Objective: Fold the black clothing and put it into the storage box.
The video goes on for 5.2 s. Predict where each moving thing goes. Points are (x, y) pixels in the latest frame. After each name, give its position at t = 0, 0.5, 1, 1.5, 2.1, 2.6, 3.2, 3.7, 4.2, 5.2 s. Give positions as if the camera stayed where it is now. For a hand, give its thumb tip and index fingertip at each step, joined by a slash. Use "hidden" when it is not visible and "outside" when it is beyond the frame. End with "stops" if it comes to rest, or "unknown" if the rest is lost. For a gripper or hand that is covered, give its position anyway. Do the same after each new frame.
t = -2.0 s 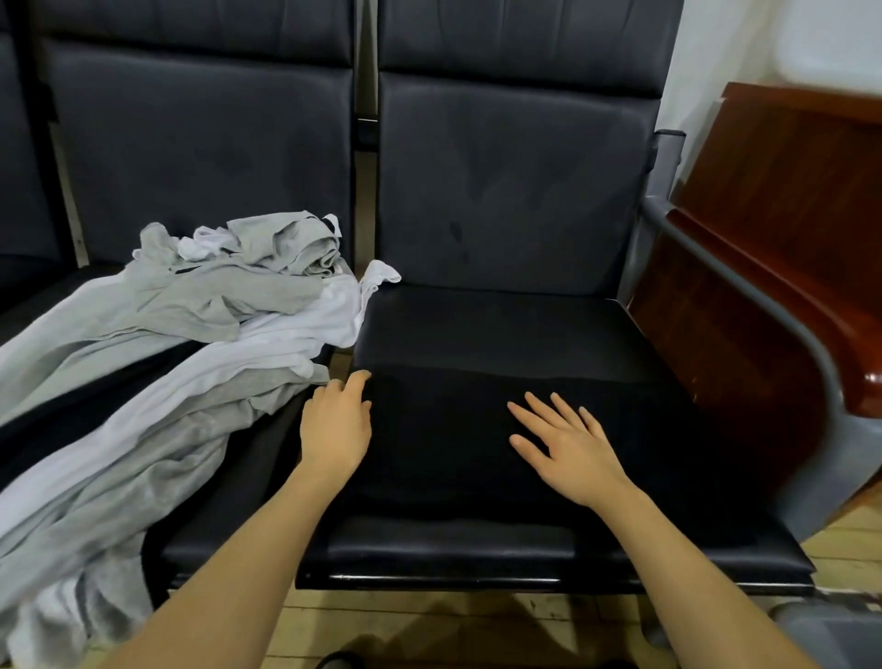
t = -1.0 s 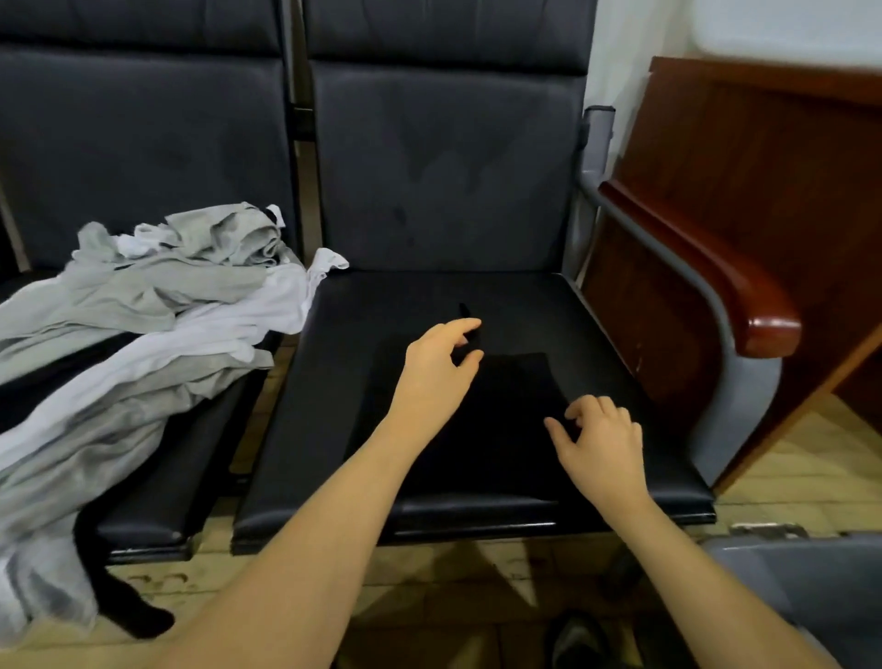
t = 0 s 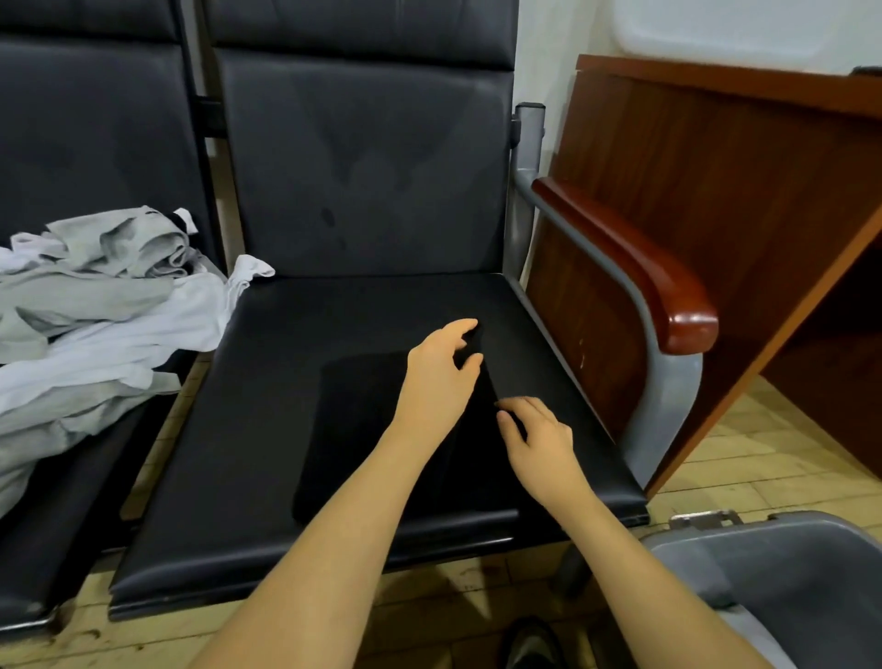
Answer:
black garment: (411, 430) (436, 433) (405, 422) (394, 419) (399, 423) (399, 423) (403, 448) (397, 452) (393, 434) (866, 626)
left hand: (478, 349)/(470, 308) (405, 375)/(410, 354) (367, 397)/(358, 361) (356, 455)/(362, 406) (384, 486)/(401, 437) (382, 480)/(399, 441) (342, 412)/(333, 375) (341, 415)/(348, 374) (340, 385)/(351, 341) (822, 526)/(851, 492)
right hand: (500, 409)/(490, 399) (463, 380)/(457, 367) (430, 389)/(430, 365) (373, 414)/(393, 373) (473, 418)/(489, 359) (444, 447)/(465, 409) (468, 419)/(477, 390) (450, 431)/(436, 388) (465, 388)/(440, 349) outside

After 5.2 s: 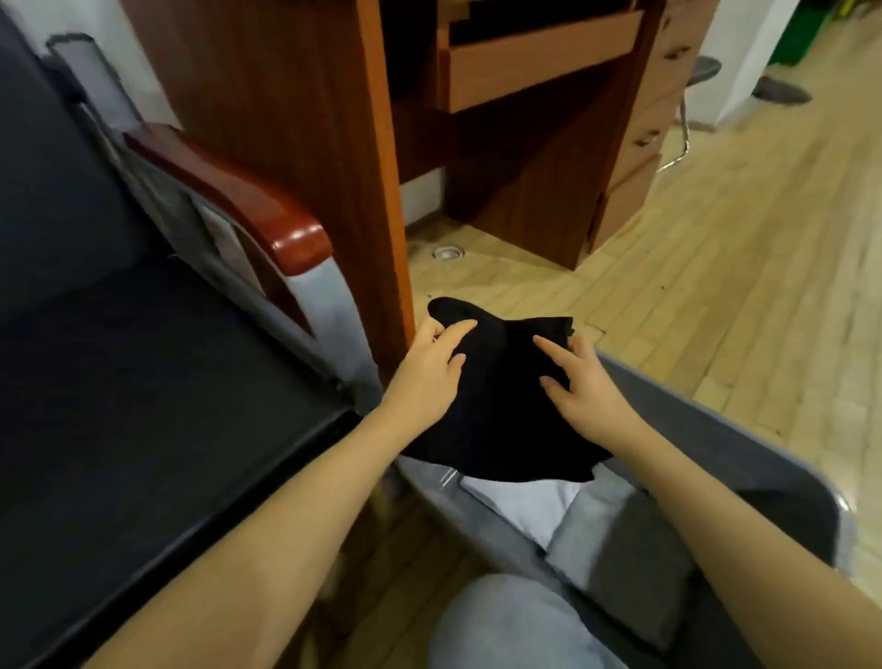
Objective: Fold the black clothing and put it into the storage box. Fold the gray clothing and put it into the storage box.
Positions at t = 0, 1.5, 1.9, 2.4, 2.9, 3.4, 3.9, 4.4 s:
black garment: (503, 400) (508, 482) (508, 482) hidden hidden hidden hidden hidden
left hand: (462, 349)/(470, 313) (468, 337)/(471, 294) (38, 423)/(30, 341) unknown
right hand: (540, 375)/(535, 332) (525, 359)/(535, 324) (210, 370)/(219, 319) outside outside outside unknown

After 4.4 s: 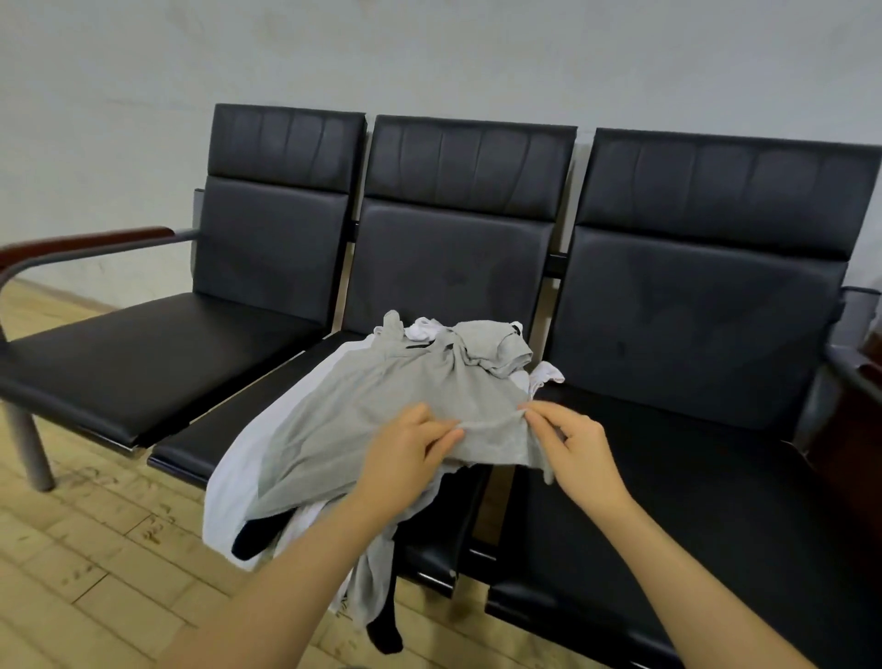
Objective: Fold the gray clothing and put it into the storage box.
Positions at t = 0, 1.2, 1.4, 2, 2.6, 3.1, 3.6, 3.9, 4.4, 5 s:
gray sleeveless top: (407, 407) (417, 440) (427, 443) (571, 515) (566, 543) (626, 592) (594, 602) (587, 610) (621, 638) (610, 627)
left hand: (460, 427)/(459, 437) (448, 395)/(446, 401) (492, 381)/(492, 381) (708, 511)/(718, 517) (565, 507)/(548, 476) (627, 545)/(622, 520) (560, 509)/(542, 494) (558, 498)/(548, 501) (646, 507)/(660, 481) (643, 478)/(645, 482)
right hand: (530, 415)/(516, 406) (538, 457)/(538, 457) (600, 442)/(597, 442) (793, 549)/(791, 548) (630, 514)/(625, 487) (703, 557)/(681, 541) (675, 523)/(675, 508) (661, 529)/(665, 521) (660, 526)/(670, 501) (689, 549)/(693, 533)

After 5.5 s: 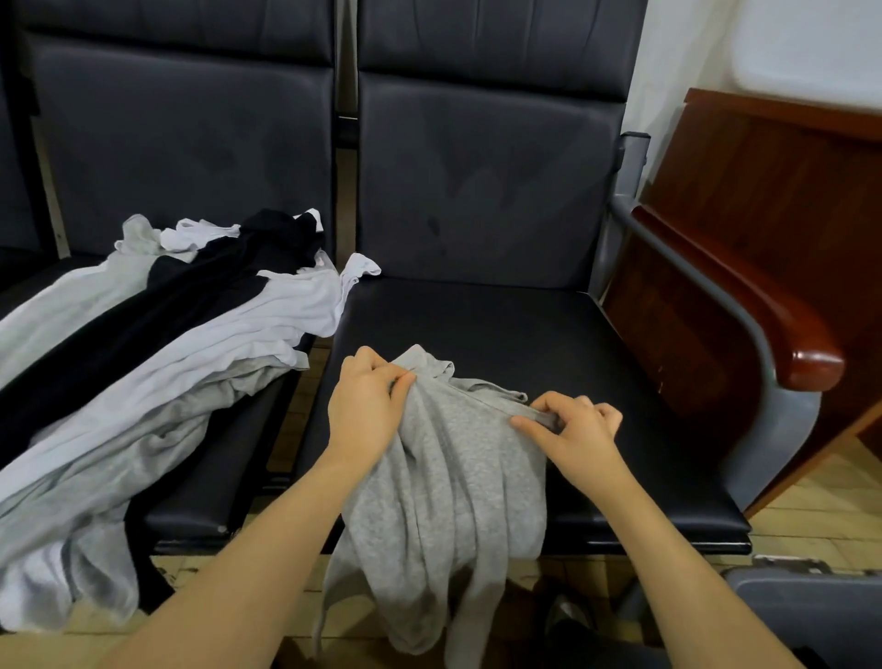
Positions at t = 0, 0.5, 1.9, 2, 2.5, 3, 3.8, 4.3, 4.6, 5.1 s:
gray sleeveless top: (448, 490) (464, 507) (397, 511) (390, 515) (387, 523) (377, 551) (422, 449) (468, 441) (472, 454) (444, 451)
left hand: (408, 370)/(406, 373) (506, 454)/(508, 442) (345, 460)/(327, 446) (329, 464)/(306, 453) (307, 481)/(288, 485) (283, 413)/(299, 411) outside (240, 92)/(257, 80) (284, 192)/(268, 199) (228, 168)/(217, 201)
right hand: (516, 413)/(525, 422) (536, 442)/(541, 434) (396, 431)/(408, 417) (397, 429)/(410, 416) (401, 430)/(409, 423) (477, 413)/(458, 403) outside outside/(827, 85) (804, 180)/(795, 149) (775, 227)/(751, 218)

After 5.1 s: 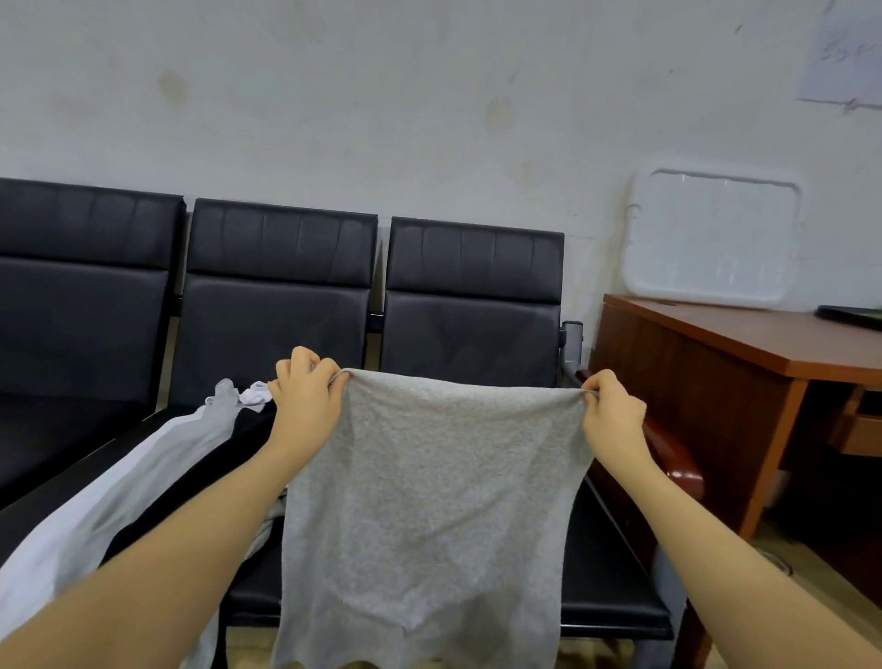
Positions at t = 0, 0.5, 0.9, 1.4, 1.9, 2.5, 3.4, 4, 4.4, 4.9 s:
gray sleeveless top: (434, 517) (446, 526) (461, 470) (471, 341) (460, 486) (463, 514) (458, 510) (460, 552) (457, 564) (458, 553)
left hand: (339, 373)/(330, 387) (346, 377)/(347, 376) (388, 333)/(386, 334) (391, 267)/(392, 273) (371, 434)/(371, 441) (392, 444)/(392, 453) (446, 481)/(438, 463) (430, 534)/(420, 508) (407, 519)/(403, 497) (378, 510)/(358, 484)
right hand: (593, 396)/(579, 392) (572, 385)/(566, 385) (556, 342)/(556, 345) (560, 277)/(559, 279) (551, 438)/(550, 438) (545, 464)/(542, 468) (480, 481)/(485, 468) (493, 532)/(496, 509) (469, 527)/(472, 507) (463, 520)/(466, 499)

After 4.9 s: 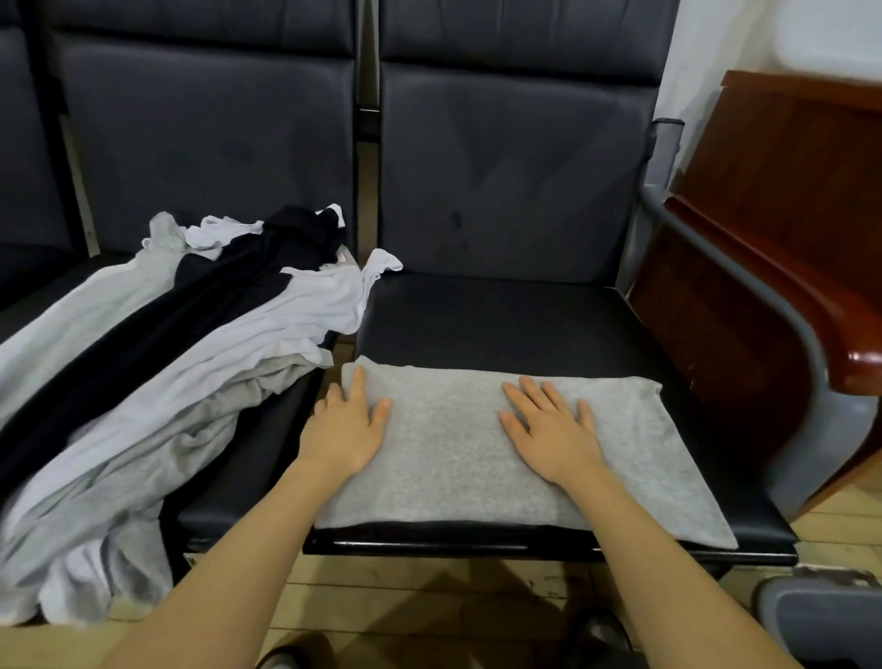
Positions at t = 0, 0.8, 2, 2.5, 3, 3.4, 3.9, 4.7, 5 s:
gray sleeveless top: (496, 448) (500, 449) (524, 453) (540, 459) (512, 449) (513, 445) stops
left hand: (386, 397)/(356, 361) (366, 398)/(353, 360) (537, 351)/(551, 327) (546, 353)/(549, 337) (491, 405)/(494, 380) (488, 401)/(490, 382) (478, 401)/(482, 381) (498, 483)/(513, 439) (512, 501)/(529, 460)
right hand: (505, 409)/(506, 380) (464, 417)/(460, 390) (566, 408)/(549, 407) (589, 391)/(595, 386) (513, 395)/(501, 376) (544, 391)/(546, 361) (531, 399)/(531, 376) (585, 458)/(574, 419) (549, 463)/(540, 417)

